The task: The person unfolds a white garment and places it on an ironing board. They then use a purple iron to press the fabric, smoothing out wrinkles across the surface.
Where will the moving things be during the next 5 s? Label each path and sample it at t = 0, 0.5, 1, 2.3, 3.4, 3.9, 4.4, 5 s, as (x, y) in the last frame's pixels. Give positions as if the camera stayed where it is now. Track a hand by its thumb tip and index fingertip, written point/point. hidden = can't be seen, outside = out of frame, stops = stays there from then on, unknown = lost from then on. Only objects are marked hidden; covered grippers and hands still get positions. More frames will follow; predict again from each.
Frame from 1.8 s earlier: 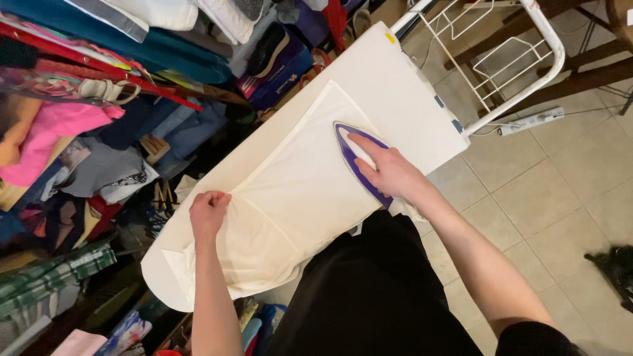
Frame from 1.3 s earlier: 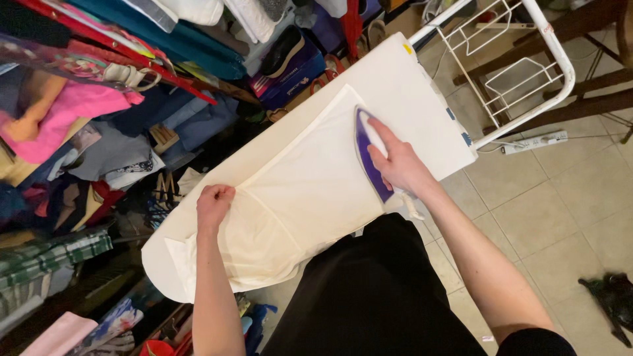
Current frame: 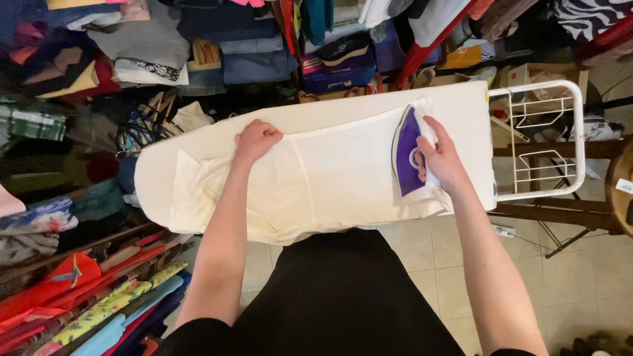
purple and white iron: (413, 155) (433, 152) (411, 172) (370, 177) (381, 219) (378, 215) (369, 209) (358, 186)
white garment: (302, 180) (300, 179) (296, 184) (288, 184) (301, 196) (298, 201) (295, 201) (283, 198)
left hand: (281, 136)/(280, 138) (280, 137)/(280, 138) (279, 137)/(280, 138) (313, 186)/(307, 182) (330, 236)/(331, 239) (330, 236)/(330, 238) (325, 239)/(324, 239) (278, 237)/(284, 240)
right hand: (420, 139)/(425, 121) (449, 128)/(458, 114) (425, 159)/(427, 138) (374, 169)/(368, 146) (372, 208)/(353, 195) (371, 215)/(352, 203) (359, 208)/(342, 194) (347, 180)/(356, 178)

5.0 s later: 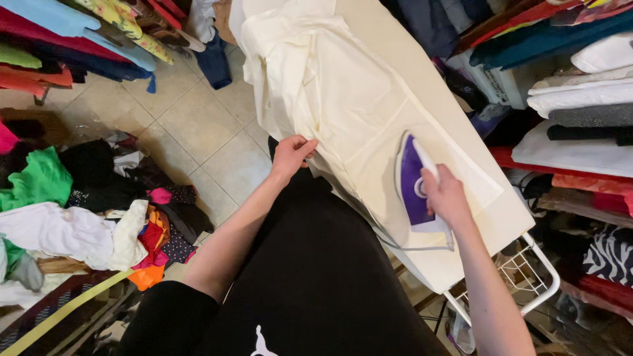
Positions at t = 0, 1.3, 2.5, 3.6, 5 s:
purple and white iron: (418, 184) (429, 147) (400, 170) (385, 193) (396, 178)
right hand: (421, 172)/(422, 178) (430, 135)/(443, 144) (393, 164)/(410, 175) (376, 186)/(391, 193) (392, 173)/(407, 184)

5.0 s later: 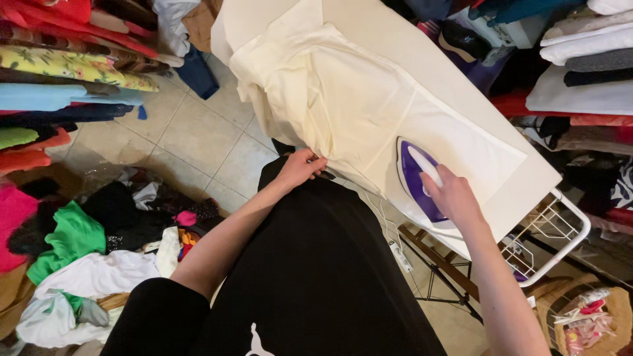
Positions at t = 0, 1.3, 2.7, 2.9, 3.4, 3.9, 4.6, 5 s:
purple and white iron: (423, 181) (415, 190) (438, 208) (434, 222) (455, 221) (468, 217) (479, 193) (492, 193)
right hand: (419, 179)/(435, 184) (408, 190)/(420, 192) (435, 203)/(445, 213) (430, 223)/(443, 226) (452, 214)/(459, 221) (491, 215)/(480, 213) (503, 183)/(492, 187) (521, 186)/(508, 187)

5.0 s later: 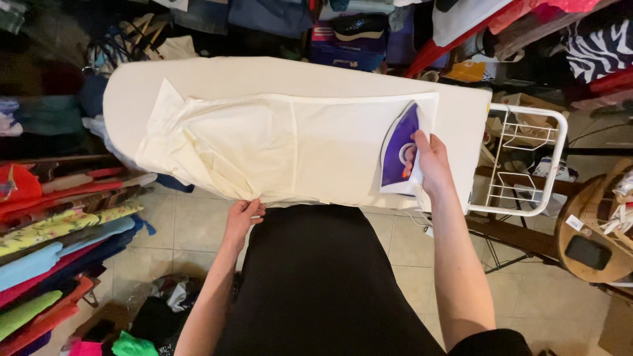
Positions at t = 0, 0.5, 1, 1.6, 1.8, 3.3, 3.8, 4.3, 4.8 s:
purple and white iron: (402, 151) (399, 153) (408, 151) (410, 156) (407, 161) (392, 156) (378, 159) (390, 156) (406, 150)
left hand: (258, 199)/(259, 204) (257, 199)/(258, 204) (258, 201)/(260, 206) (260, 204)/(262, 207) (261, 208)/(265, 211) (234, 225)/(237, 226) (236, 222)/(239, 224) (239, 219)/(242, 222) (242, 215)/(246, 218)
right hand: (419, 132)/(413, 138) (419, 129)/(411, 137) (434, 125)/(424, 131) (429, 130)/(422, 137) (433, 134)/(425, 141) (414, 132)/(405, 139) (393, 139)/(389, 147) (406, 133)/(401, 141) (432, 125)/(423, 133)

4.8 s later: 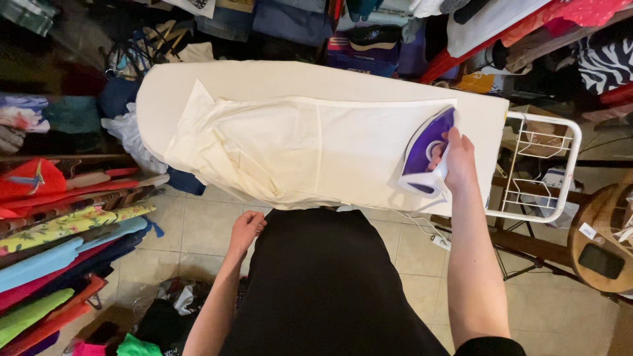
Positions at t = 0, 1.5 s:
purple and white iron: (428, 153) (372, 151)
left hand: (262, 215)/(264, 218) (330, 100)/(328, 100)
right hand: (455, 129)/(446, 137) (388, 134)/(381, 140)

